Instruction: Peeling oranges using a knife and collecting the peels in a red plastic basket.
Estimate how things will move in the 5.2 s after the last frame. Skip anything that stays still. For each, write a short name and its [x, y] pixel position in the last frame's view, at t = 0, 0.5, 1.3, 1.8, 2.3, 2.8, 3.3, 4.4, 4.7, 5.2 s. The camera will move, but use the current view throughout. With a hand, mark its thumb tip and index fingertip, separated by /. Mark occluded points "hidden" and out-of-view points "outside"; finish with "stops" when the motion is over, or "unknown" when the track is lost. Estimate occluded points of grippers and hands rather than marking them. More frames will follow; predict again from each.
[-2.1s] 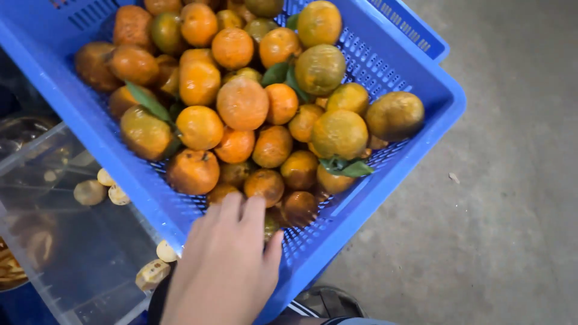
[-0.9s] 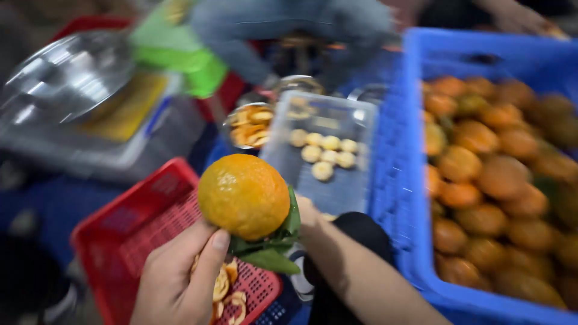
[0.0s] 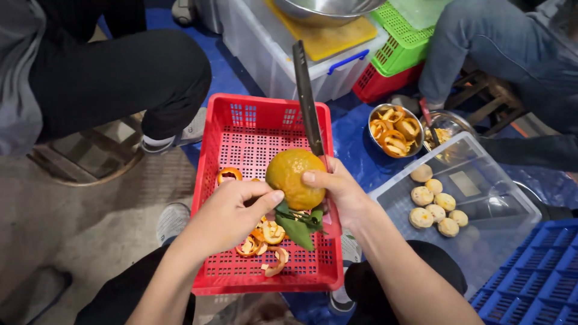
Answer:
yellow-green orange: [296, 179] [305, 178] [311, 170] [303, 165] [365, 134] [326, 166] [282, 178] [251, 165] [254, 164] [267, 171]
knife with red handle: [315, 140] [322, 141] [340, 134] [334, 144] [410, 125] [354, 147] [331, 141] [280, 173] [282, 173] [287, 169]
sprig of green leaves: [299, 223] [315, 226] [306, 210] [299, 201] [280, 188] [248, 128] stops
left hand: [274, 194]/[272, 214] [291, 193]/[276, 202] [290, 188]/[285, 182] [281, 182]/[283, 173] [263, 183]/[256, 177] [303, 160]/[301, 155] [294, 184]/[279, 153] [268, 168]/[236, 143] [271, 171]/[236, 144] [288, 188]/[246, 149]
right hand: [291, 174]/[287, 163] [318, 171]/[297, 169] [291, 178]/[315, 148] [283, 178]/[317, 146] [368, 119]/[373, 132] [334, 142]/[331, 160] [312, 153]/[304, 154] [300, 197]/[290, 160] [302, 194]/[291, 158] [308, 199]/[303, 156]

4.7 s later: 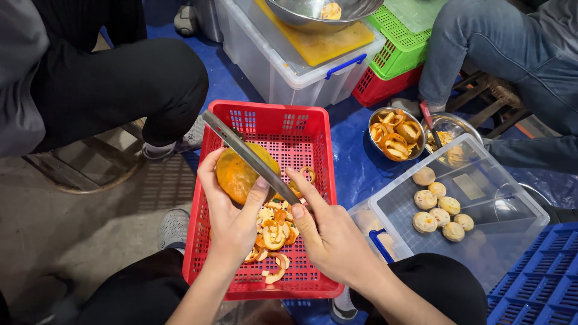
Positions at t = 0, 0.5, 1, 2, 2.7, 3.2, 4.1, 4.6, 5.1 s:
yellow-green orange: [247, 173] [261, 180] [260, 174] [263, 191] [248, 168] [248, 179] [250, 175] [255, 184] [250, 181]
knife with red handle: [275, 182] [281, 178] [280, 177] [266, 169] [277, 167] [276, 166] [281, 160] [282, 166] [281, 169]
round slice of orange peel: hidden hidden hidden [286, 176] [274, 156] [276, 163] [282, 156] [284, 164] [277, 158]
left hand: [264, 180]/[229, 153] [281, 198]/[238, 158] [272, 191]/[239, 148] [252, 179]/[273, 167] [279, 190]/[239, 145] [255, 189]/[267, 180] [288, 195]/[234, 146] [267, 196]/[258, 164] [239, 185]/[262, 170]
right hand: [295, 204]/[286, 167] [301, 209]/[297, 164] [302, 208]/[299, 162] [300, 206]/[299, 158] [301, 196]/[295, 158] [301, 199]/[290, 161] [308, 189]/[289, 164] [305, 193]/[289, 160] [309, 198]/[290, 165]

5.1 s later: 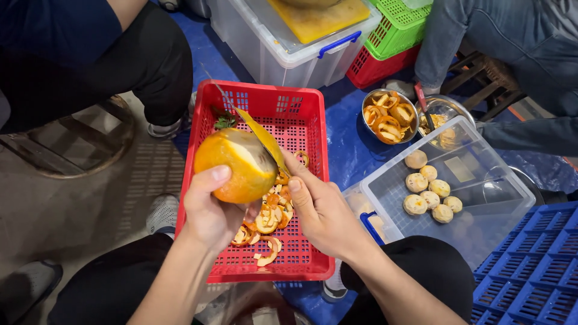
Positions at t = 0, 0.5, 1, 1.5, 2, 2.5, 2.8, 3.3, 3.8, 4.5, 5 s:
yellow-green orange: [236, 165] [247, 159] [244, 166] [242, 167] [244, 166] [238, 161] [231, 160] [224, 165] [215, 156] [225, 154] [224, 151]
knife with red handle: [269, 152] [280, 144] [273, 146] [272, 148] [274, 149] [270, 145] [267, 148] [278, 128] [250, 228] [285, 129] [302, 122]
round slice of orange peel: [263, 140] [283, 141] [277, 141] [273, 141] [274, 134] [271, 136] [262, 134] [287, 140] [271, 174] stops
left hand: [224, 169]/[249, 154] [286, 185]/[225, 134] [272, 188]/[229, 143] [248, 183]/[259, 169] [234, 167]/[263, 157] [272, 183]/[218, 138] [260, 184]/[214, 137] [226, 190]/[247, 153] [213, 196]/[217, 135] [219, 158]/[231, 143] [224, 143]/[227, 135]
right hand: [298, 182]/[279, 147] [299, 172]/[301, 202] [292, 177]/[275, 145] [292, 178]/[273, 150] [298, 178]/[277, 161] [289, 176]/[273, 162] [289, 181]/[277, 150] [307, 175]/[282, 188] [266, 220]/[278, 263] [302, 160]/[293, 132] [314, 147]/[304, 124]

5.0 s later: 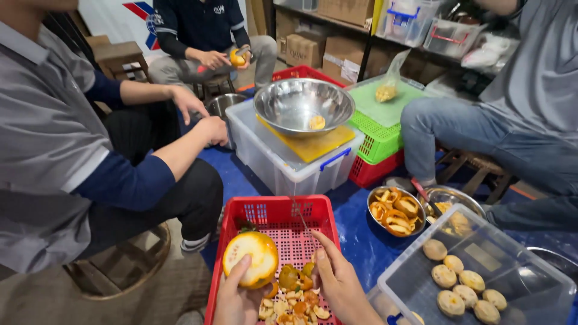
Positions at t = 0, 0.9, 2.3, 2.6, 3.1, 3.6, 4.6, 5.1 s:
yellow-green orange: [250, 259] [248, 252] [260, 271] [262, 270] [260, 273] [251, 269] [263, 281] [268, 281]
knife with red handle: [307, 230] [292, 234] [270, 279] [268, 277] [267, 281] [266, 277] [268, 274] [272, 268]
left hand: [251, 253]/[253, 246] [245, 256]/[262, 252] [256, 279]/[262, 266] [256, 275]/[269, 276] [254, 274]/[272, 276] [249, 279]/[265, 271] [256, 282]/[275, 276] [263, 282]/[284, 279]
right hand: [318, 249]/[310, 231] [305, 260]/[302, 237] [292, 301]/[289, 254] [289, 302]/[288, 253] [289, 302]/[289, 253] [293, 301]/[291, 253] [295, 299]/[293, 255] [297, 294]/[293, 252]

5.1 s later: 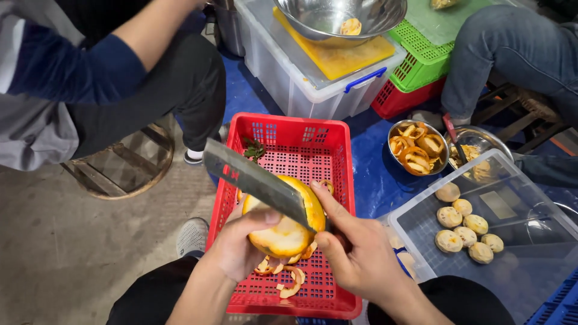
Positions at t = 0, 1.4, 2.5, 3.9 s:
yellow-green orange: [283, 216] [284, 192] [265, 206] [271, 210]
knife with red handle: [289, 201] [300, 164] [288, 193] [298, 193]
left hand: [279, 217]/[301, 215] [273, 188]/[271, 166] [265, 216]/[262, 174] [270, 220]/[275, 182]
right hand: [319, 236]/[316, 185] [326, 208]/[318, 175] [321, 231]/[313, 187] [329, 229]/[317, 187]

